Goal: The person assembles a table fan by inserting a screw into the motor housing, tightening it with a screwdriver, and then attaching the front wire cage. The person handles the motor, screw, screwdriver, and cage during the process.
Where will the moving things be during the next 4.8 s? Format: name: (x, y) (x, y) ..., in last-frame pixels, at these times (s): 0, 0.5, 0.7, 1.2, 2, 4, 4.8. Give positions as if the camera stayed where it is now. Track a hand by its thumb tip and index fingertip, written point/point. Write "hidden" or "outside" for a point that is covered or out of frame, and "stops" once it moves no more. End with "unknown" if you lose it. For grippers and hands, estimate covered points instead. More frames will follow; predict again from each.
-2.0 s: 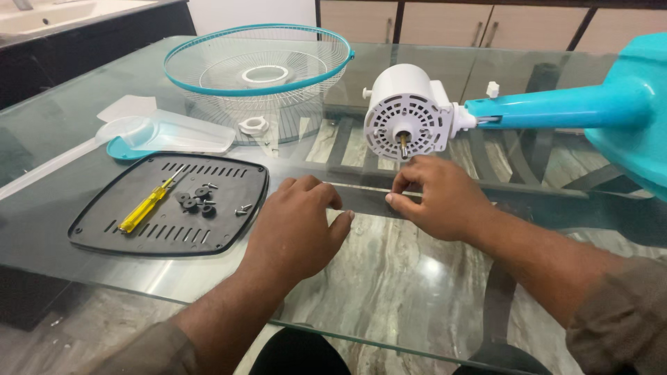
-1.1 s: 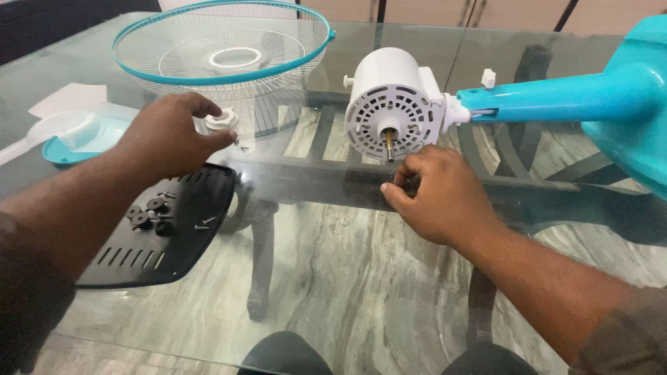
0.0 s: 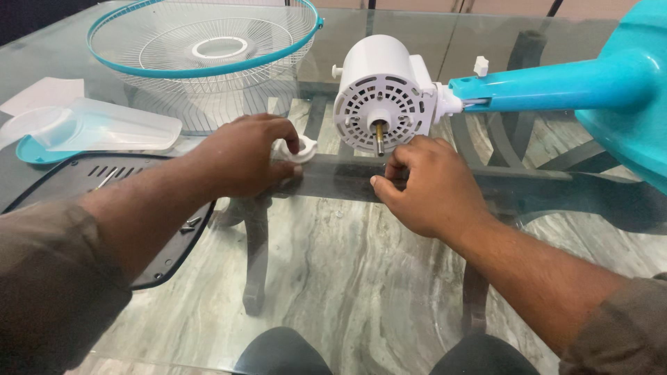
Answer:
white plastic lock nut: (297, 149) (328, 172) (322, 179) (379, 184) (641, 200) hidden (665, 149)
left hand: (299, 170)/(292, 153) (333, 195)/(315, 136) (332, 199)/(320, 150) (366, 211)/(367, 147) (380, 186)/(348, 110) (371, 126)/(341, 105) (265, 47)/(287, 38)
right hand: (378, 184)/(396, 182) (380, 181)/(397, 182) (385, 169)/(400, 173) (395, 172)/(384, 154) (639, 189)/(620, 176) unknown

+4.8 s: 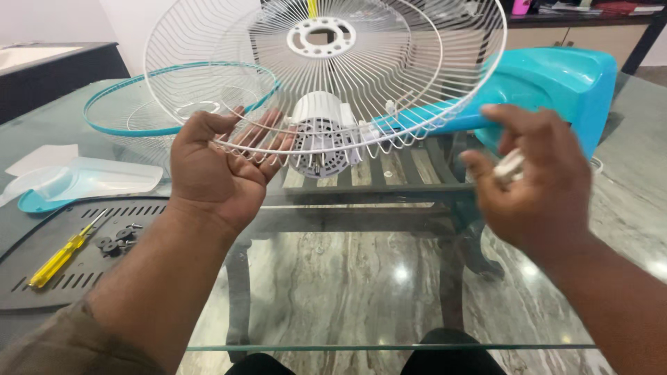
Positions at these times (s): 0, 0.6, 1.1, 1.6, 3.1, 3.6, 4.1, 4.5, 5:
white wire fan cage: (323, 47) (268, 50) (286, 49) (326, 70) (279, 41) (315, 56) (340, 58) (336, 60) (335, 82)
teal fan body with white motor: (459, 112) (450, 113) (449, 92) (451, 105) (479, 130) (485, 132) (492, 135) stops
left hand: (227, 118)/(247, 107) (195, 133)/(219, 121) (210, 139)/(229, 124) (259, 149)/(280, 135) outside/(256, 43) (244, 23)/(292, 51) (234, 46)/(269, 51) (221, 64)/(254, 85) (216, 90)/(252, 114)
right hand: (470, 162)/(499, 129) (522, 169)/(558, 181) (533, 124)/(579, 142) (534, 138)/(570, 160) (599, 63)/(605, 66) unknown

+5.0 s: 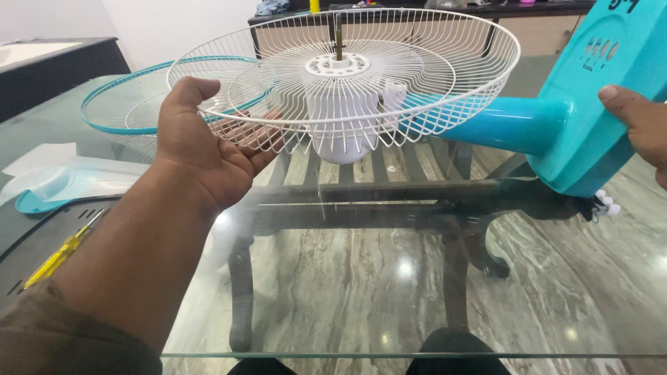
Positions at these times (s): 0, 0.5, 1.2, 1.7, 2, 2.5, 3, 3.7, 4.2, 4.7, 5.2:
white plastic lock nut: hidden hidden hidden hidden hidden hidden hidden (515, 130) (503, 132) (517, 106) (510, 126)
white wire fan cage: (339, 71) (338, 84) (333, 87) (335, 90) (354, 92) (350, 94) (351, 95) (346, 91) (348, 76) (352, 73) (354, 75)
teal fan body with white motor: (500, 123) (492, 134) (496, 126) (497, 127) (504, 115) (500, 116) (499, 118) (463, 113) stops
left hand: (212, 82)/(251, 107) (221, 125)/(251, 133) (181, 119)/(223, 126) (192, 147)/(223, 144) (222, 157)/(247, 152) (193, 132)/(227, 135) (187, 109)/(221, 118) (177, 95)/(217, 113) (238, 107)/(238, 99) (177, 43)/(218, 65) (243, 101)/(212, 82)
right hand: (604, 90)/(604, 76) (583, 125)/(598, 84) (585, 140)/(603, 120) (588, 147)/(600, 135) (595, 138)/(608, 127) (599, 126)/(602, 115) (605, 118)/(598, 109) (504, 81)/(485, 102) (493, 95)/(478, 107) (507, 58)/(478, 87) (520, 48)/(475, 83)

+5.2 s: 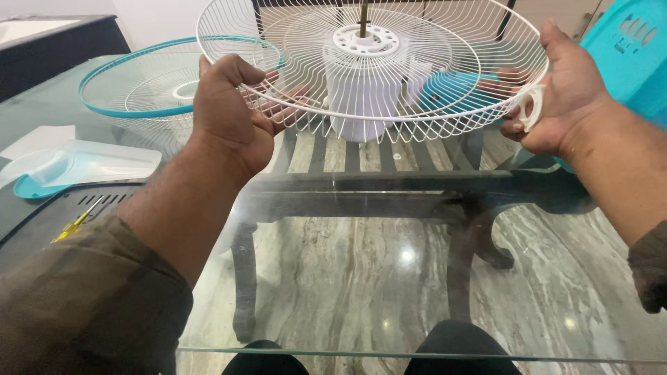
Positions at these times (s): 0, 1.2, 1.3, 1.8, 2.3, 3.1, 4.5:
white plastic lock nut: (529, 107) (528, 109) (526, 108) (527, 107) (536, 108) (530, 114) (538, 125)
left hand: (251, 74)/(217, 56) (212, 40)/(233, 50) (220, 56)/(235, 65) (208, 50)/(232, 67) (200, 47)/(220, 69) (211, 23)/(227, 43) (197, 44)/(212, 54)
right hand: (545, 22)/(495, 60) (525, 46)/(499, 70) (525, 48)/(499, 69) (518, 50)/(500, 68) (531, 51)/(508, 68) (530, 48)/(502, 69) (551, 43)/(509, 77)

